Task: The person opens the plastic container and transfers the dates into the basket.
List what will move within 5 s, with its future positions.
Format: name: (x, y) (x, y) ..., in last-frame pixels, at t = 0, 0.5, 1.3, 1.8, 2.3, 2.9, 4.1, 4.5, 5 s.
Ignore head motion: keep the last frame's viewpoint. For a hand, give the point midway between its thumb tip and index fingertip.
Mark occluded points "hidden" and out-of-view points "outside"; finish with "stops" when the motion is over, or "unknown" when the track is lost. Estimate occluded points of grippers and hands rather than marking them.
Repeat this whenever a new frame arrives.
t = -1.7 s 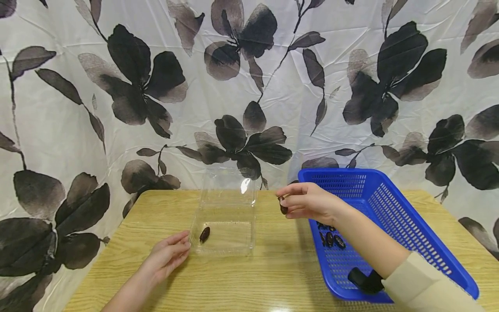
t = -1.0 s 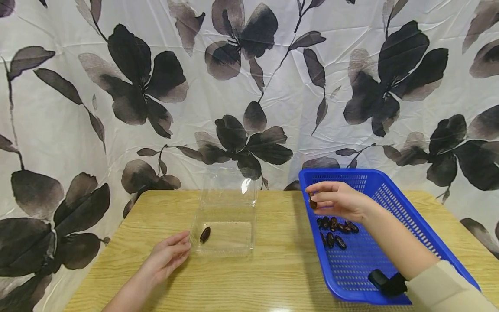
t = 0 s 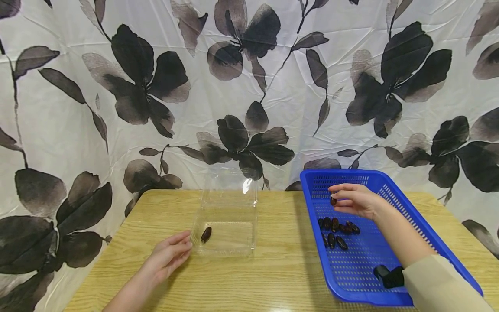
dark brown date: (334, 199) (337, 202) (344, 215) (341, 217) stops
right hand: (323, 193) (323, 197) (332, 212) (331, 214) (329, 203) (306, 182) (235, 210) (216, 224) (204, 228)

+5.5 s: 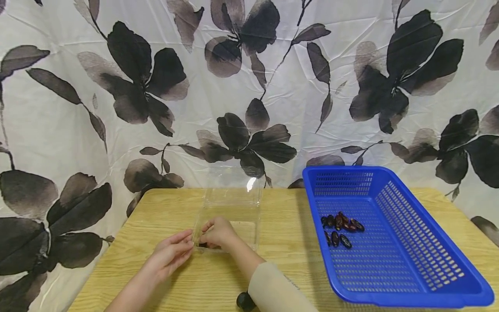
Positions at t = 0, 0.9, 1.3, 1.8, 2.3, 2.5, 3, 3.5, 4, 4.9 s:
dark brown date: (204, 239) (204, 240) (207, 237) (210, 225) (218, 214) (221, 210) (233, 205) (246, 200) (271, 200) (339, 203)
right hand: (193, 236) (194, 238) (198, 233) (202, 219) (210, 207) (214, 205) (226, 198) (238, 193) (263, 191) (330, 194)

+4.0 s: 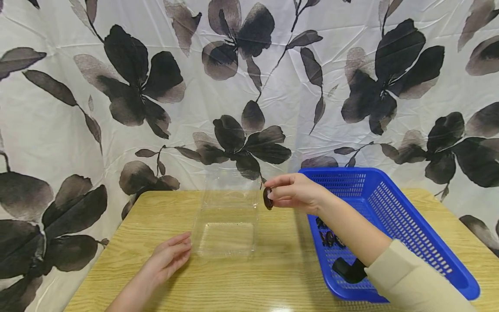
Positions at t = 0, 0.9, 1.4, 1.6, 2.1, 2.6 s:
dark brown date: (268, 198) (334, 201) (344, 211) (346, 220) (355, 238) (347, 244)
right hand: (260, 190) (325, 193) (334, 205) (334, 217) (343, 234) (344, 234)

